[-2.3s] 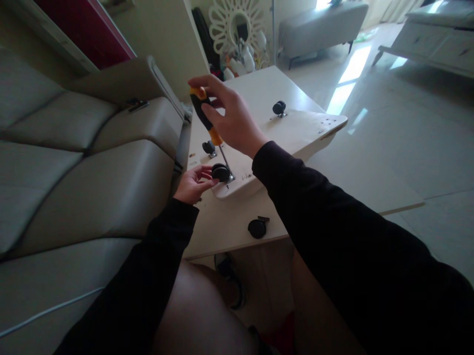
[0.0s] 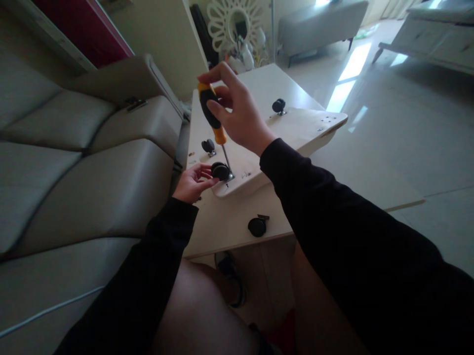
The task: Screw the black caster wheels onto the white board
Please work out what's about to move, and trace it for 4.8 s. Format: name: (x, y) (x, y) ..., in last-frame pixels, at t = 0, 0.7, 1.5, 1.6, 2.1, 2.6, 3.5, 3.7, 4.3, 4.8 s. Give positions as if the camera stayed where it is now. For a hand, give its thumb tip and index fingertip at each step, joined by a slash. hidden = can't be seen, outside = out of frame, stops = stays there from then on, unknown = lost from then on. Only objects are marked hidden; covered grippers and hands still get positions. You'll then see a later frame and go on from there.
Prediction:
orange and black screwdriver: (215, 121) (218, 119) (217, 121) (219, 120) (218, 120) (221, 119) (231, 104) (237, 103) (218, 121) (217, 123)
right hand: (208, 107)/(204, 87) (200, 109)/(206, 86) (204, 108)/(204, 86) (207, 103)/(208, 84) (205, 104)/(206, 85) (209, 105)/(214, 84) (228, 96)/(231, 66) (237, 85)/(244, 54) (213, 102)/(211, 66) (210, 104)/(213, 69)

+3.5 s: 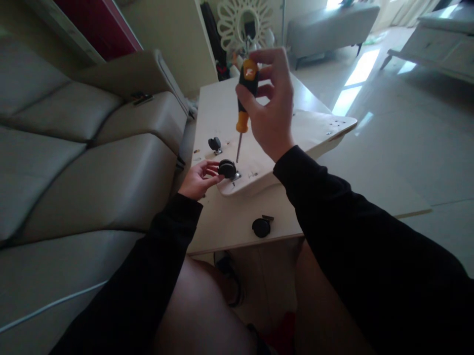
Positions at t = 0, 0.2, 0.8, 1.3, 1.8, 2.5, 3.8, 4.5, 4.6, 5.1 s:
orange and black screwdriver: (245, 103) (251, 102) (232, 119) (230, 121) (230, 121) (230, 122) (226, 121) (203, 127) (208, 125) (223, 122)
right hand: (243, 94)/(248, 65) (253, 84)/(264, 52) (228, 100)/(230, 63) (225, 101)/(231, 66) (218, 102)/(231, 67) (223, 105)/(230, 67) (226, 105)/(218, 64) (199, 127)/(194, 77) (201, 122)/(198, 73) (212, 109)/(217, 62)

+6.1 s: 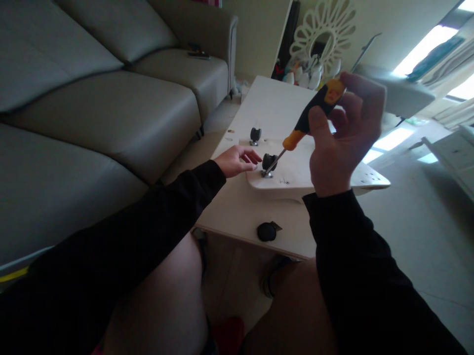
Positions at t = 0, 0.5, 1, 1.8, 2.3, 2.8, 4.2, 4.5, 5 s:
orange and black screwdriver: (305, 121) (303, 122) (302, 123) (291, 120) (293, 123) hidden (294, 128) (290, 123) (294, 127)
right hand: (307, 112)/(336, 81) (307, 114)/(336, 82) (303, 114)/(330, 82) (288, 109)/(313, 76) (292, 110)/(317, 78) unknown

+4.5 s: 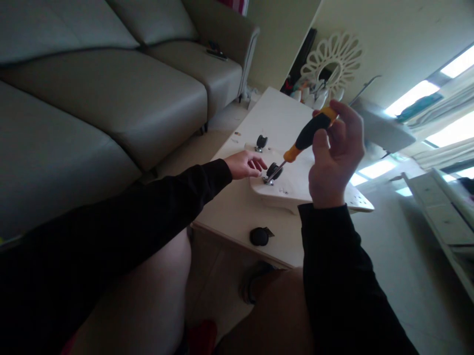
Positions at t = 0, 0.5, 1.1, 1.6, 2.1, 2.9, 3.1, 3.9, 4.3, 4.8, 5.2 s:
orange and black screwdriver: (304, 140) (306, 144) (306, 143) (302, 139) (294, 134) (298, 138) (301, 141) (302, 143) stops
right hand: (313, 134)/(333, 107) (309, 133)/(338, 117) (317, 133)/(342, 117) (313, 131)/(331, 108) (297, 118)/(311, 100) (315, 120)/(322, 106) (299, 126)/(326, 111) (305, 130)/(334, 113) (306, 132)/(336, 118) (307, 133)/(335, 118) (303, 132)/(331, 116)

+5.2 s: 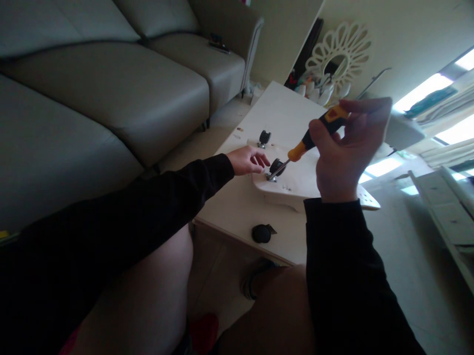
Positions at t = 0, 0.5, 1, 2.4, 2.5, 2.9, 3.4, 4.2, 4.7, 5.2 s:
orange and black screwdriver: (309, 140) (309, 138) (309, 136) (310, 140) (310, 138) (311, 140) (309, 137) (331, 136) (337, 140) (338, 141)
left hand: (263, 172)/(268, 168) (263, 172)/(268, 168) (263, 172)/(268, 168) (262, 171)/(268, 167) (262, 171)/(268, 167) (262, 171)/(268, 167) (262, 171)/(268, 167) (256, 166)/(262, 162) (216, 160)/(217, 155) (221, 176)/(218, 171)
right hand: (309, 126)/(339, 108) (311, 125)/(337, 103) (320, 123)/(339, 102) (312, 125)/(349, 111) (321, 122)/(351, 111) (320, 125)/(352, 113) (328, 123)/(346, 112) (347, 126)/(383, 111) (343, 131)/(394, 105) (337, 125)/(387, 110)

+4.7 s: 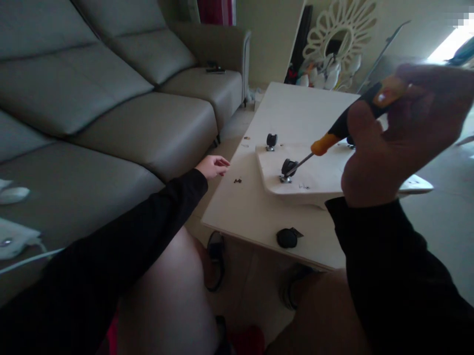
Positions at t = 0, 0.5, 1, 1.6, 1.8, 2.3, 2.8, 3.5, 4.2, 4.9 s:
orange and black screwdriver: (341, 127) (343, 127) (347, 126) (348, 125) (348, 126) (344, 127) (340, 130) (335, 128) (336, 129) (332, 132)
small black screw: (237, 181) (237, 181) (237, 181) (239, 182) (252, 178) (262, 179) (263, 181) (263, 181) (264, 182) (264, 185)
left hand: (229, 172)/(230, 167) (237, 185)/(233, 181) (228, 185)/(227, 183) (241, 188)/(239, 184) (253, 183)/(253, 180) (264, 181)/(260, 178) (263, 181)/(259, 177) (263, 181)/(259, 176) (267, 185)/(259, 179) (270, 189)/(261, 182)
right hand: (347, 116)/(396, 76) (337, 112)/(392, 82) (343, 105)/(388, 81) (332, 109)/(376, 82) (331, 115)/(377, 85) (328, 118)/(369, 87) (323, 126)/(364, 94) (328, 120)/(368, 89) (324, 122)/(370, 93) (322, 124)/(366, 94)

